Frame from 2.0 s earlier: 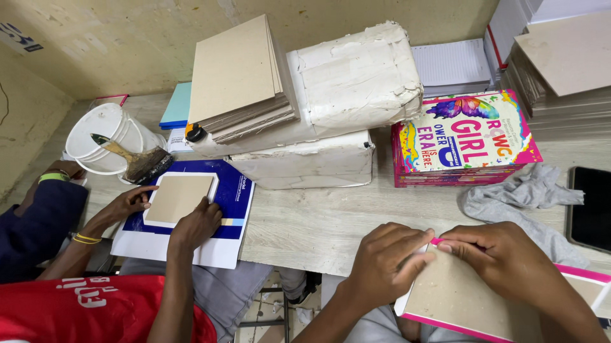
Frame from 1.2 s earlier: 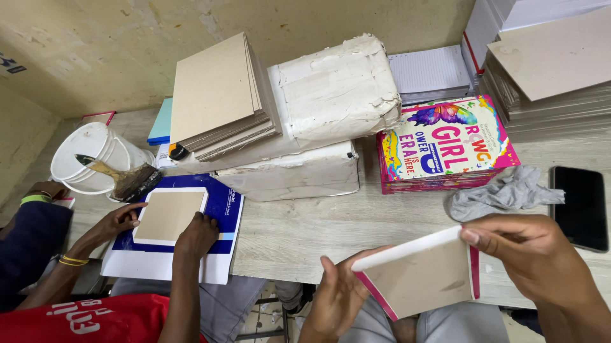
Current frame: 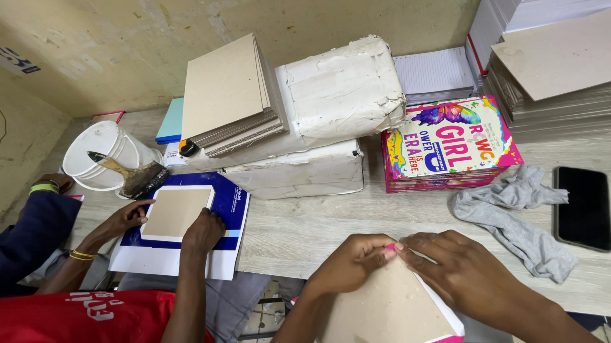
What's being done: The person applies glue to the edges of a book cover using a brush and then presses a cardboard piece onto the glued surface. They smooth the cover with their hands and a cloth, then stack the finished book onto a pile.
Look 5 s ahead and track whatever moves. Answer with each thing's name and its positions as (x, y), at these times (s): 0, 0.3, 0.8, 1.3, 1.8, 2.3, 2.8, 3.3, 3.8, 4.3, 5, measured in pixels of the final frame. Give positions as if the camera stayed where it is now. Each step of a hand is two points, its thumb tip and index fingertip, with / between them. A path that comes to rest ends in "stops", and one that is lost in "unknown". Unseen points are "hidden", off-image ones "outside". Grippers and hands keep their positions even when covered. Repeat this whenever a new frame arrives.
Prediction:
pink-edged cardboard book cover: (384, 307) (392, 292) (402, 290) (408, 263) (405, 280) (393, 278) (392, 276) (384, 277) (387, 271) (403, 276) (434, 317)
grey cloth: (508, 214) (508, 214) (508, 214) (508, 214) (508, 214) (510, 205) (458, 203) (440, 215) (456, 214) (485, 213) (485, 213)
left hand: (395, 251)/(408, 254) (376, 230)/(366, 248) (366, 228)/(343, 242) (391, 226)/(386, 205) (412, 238)/(411, 210) (401, 252)/(413, 235) (383, 254)/(394, 242) (376, 245)/(388, 239) (310, 278)/(313, 281) (354, 287)/(351, 284) (366, 272)/(378, 259)
right hand: (413, 272)/(400, 255) (438, 241)/(425, 248) (450, 242)/(467, 282) (438, 213)/(433, 208) (418, 242)/(425, 222) (502, 237)/(506, 220) (429, 252)/(432, 254) (457, 270)/(463, 276) unknown

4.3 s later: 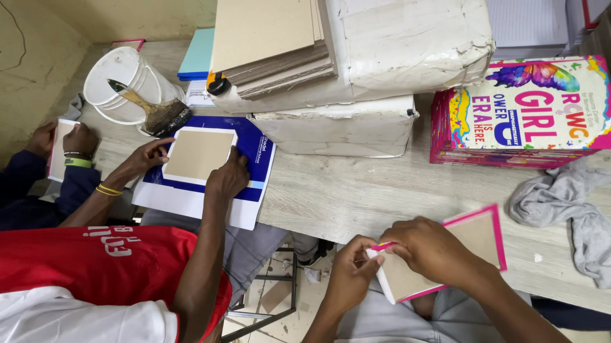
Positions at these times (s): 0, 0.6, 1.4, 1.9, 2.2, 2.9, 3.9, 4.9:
pink-edged cardboard book cover: (439, 255) (472, 303) (501, 292) (488, 276) (470, 264) (429, 299) (419, 287) (439, 226)
left hand: (382, 257)/(379, 253) (402, 247)/(420, 236) (456, 255)/(452, 258) (383, 232)/(430, 227) (419, 227)/(409, 248) (447, 256)/(439, 261) (397, 231)/(387, 239) (433, 195)/(427, 164)
right hand: (383, 251)/(382, 249) (425, 242)/(422, 253) (459, 253)/(469, 265) (525, 220)/(522, 223) (535, 222)/(531, 217) (457, 255)/(459, 262) (490, 239)/(465, 244) (483, 196)/(478, 183)

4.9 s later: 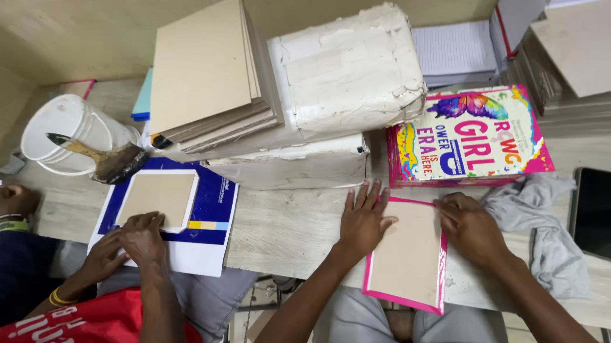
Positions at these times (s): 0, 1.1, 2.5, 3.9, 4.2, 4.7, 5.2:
pink-edged cardboard book cover: (407, 253) (378, 274) (377, 277) (376, 274) (405, 271) (425, 309) (433, 248)
grey cloth: (535, 224) (547, 212) (430, 217) (547, 256) stops
left hand: (397, 222)/(388, 192) (393, 265)/(412, 250) (385, 264)/(394, 256) (356, 220)/(357, 235) (376, 228)/(363, 249) (390, 244)/(391, 264) (401, 220)/(409, 230)
right hand: (443, 219)/(437, 206) (490, 217)/(495, 197) (403, 229)/(415, 236) (403, 292)/(392, 297) (472, 233)/(448, 245) (471, 254)/(457, 268) (500, 247)/(461, 240)

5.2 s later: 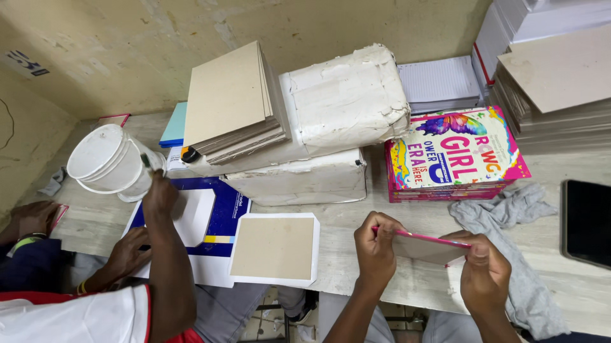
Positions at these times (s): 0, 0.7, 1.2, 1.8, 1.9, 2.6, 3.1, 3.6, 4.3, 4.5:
pink-edged cardboard book cover: (425, 248) (428, 252) (423, 251) (405, 235) (404, 236) (415, 239) (482, 226) (457, 138) stops
cardboard book cover with white flaps: (274, 249) (274, 249) (274, 249) (274, 249) (274, 249) (274, 249) (274, 249) (274, 249) (289, 280) (376, 279)
left hand: (389, 217)/(399, 229) (385, 235)/(407, 237) (387, 239)/(407, 238) (339, 207)/(352, 213) (336, 210)/(350, 216) (416, 302)/(415, 330) (392, 240)/(407, 243) (291, 292)/(294, 301) (296, 311)/(278, 302) (339, 300)/(346, 286)
right hand: (480, 240)/(449, 239) (470, 258)/(447, 247) (477, 248)/(459, 242) (456, 270)/(447, 271) (459, 265)/(449, 277) (472, 269)/(459, 277) (472, 299)/(462, 319) (423, 197)/(408, 216) (503, 228)/(493, 234) (429, 265)/(425, 249)

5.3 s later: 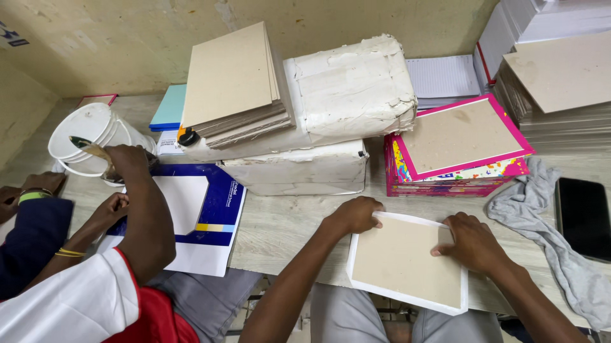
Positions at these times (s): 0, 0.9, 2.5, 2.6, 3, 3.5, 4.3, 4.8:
cardboard book cover with white flaps: (408, 262) (398, 261) (397, 269) (397, 270) (396, 278) (398, 277) (401, 283) (405, 280)
grey cloth: (544, 233) (518, 202) hidden (512, 164) (457, 208) (439, 185) (451, 198) (467, 218)
left hand: (381, 225)/(383, 214) (410, 270)/(424, 240) (420, 272)/(414, 240) (421, 274)/(411, 239) (416, 275)/(408, 240) (404, 268)/(388, 241) (402, 266)/(385, 249) (401, 261)/(390, 233)
right hand: (434, 253)/(441, 230) (486, 217)/(485, 206) unknown

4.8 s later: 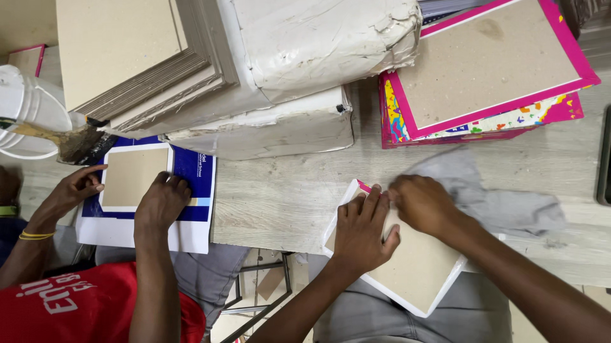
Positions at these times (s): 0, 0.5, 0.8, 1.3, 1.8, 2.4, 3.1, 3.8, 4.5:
cardboard book cover with white flaps: (401, 250) (394, 253) (393, 249) (389, 244) (412, 235) (379, 228) (384, 233) (383, 239) (384, 246)
grey cloth: (482, 198) (582, 250) (588, 255) (588, 255) (588, 255) (588, 255) (491, 182) (491, 199) (499, 210)
left hand: (397, 229)/(384, 197) (390, 230)/(379, 200) (363, 275)/(366, 283) (355, 252)/(362, 236) (367, 205)/(372, 188) (416, 233)/(432, 207) (404, 239)/(419, 224) (420, 242)/(411, 195) (423, 244)/(393, 199)
right hand: (412, 206)/(407, 212) (495, 251)/(482, 250) (496, 206)/(516, 179) (424, 250)/(427, 244) (433, 219)/(438, 196) (425, 235)/(435, 212) (455, 224)/(447, 229) (448, 232)/(445, 237) (467, 247)/(460, 254)

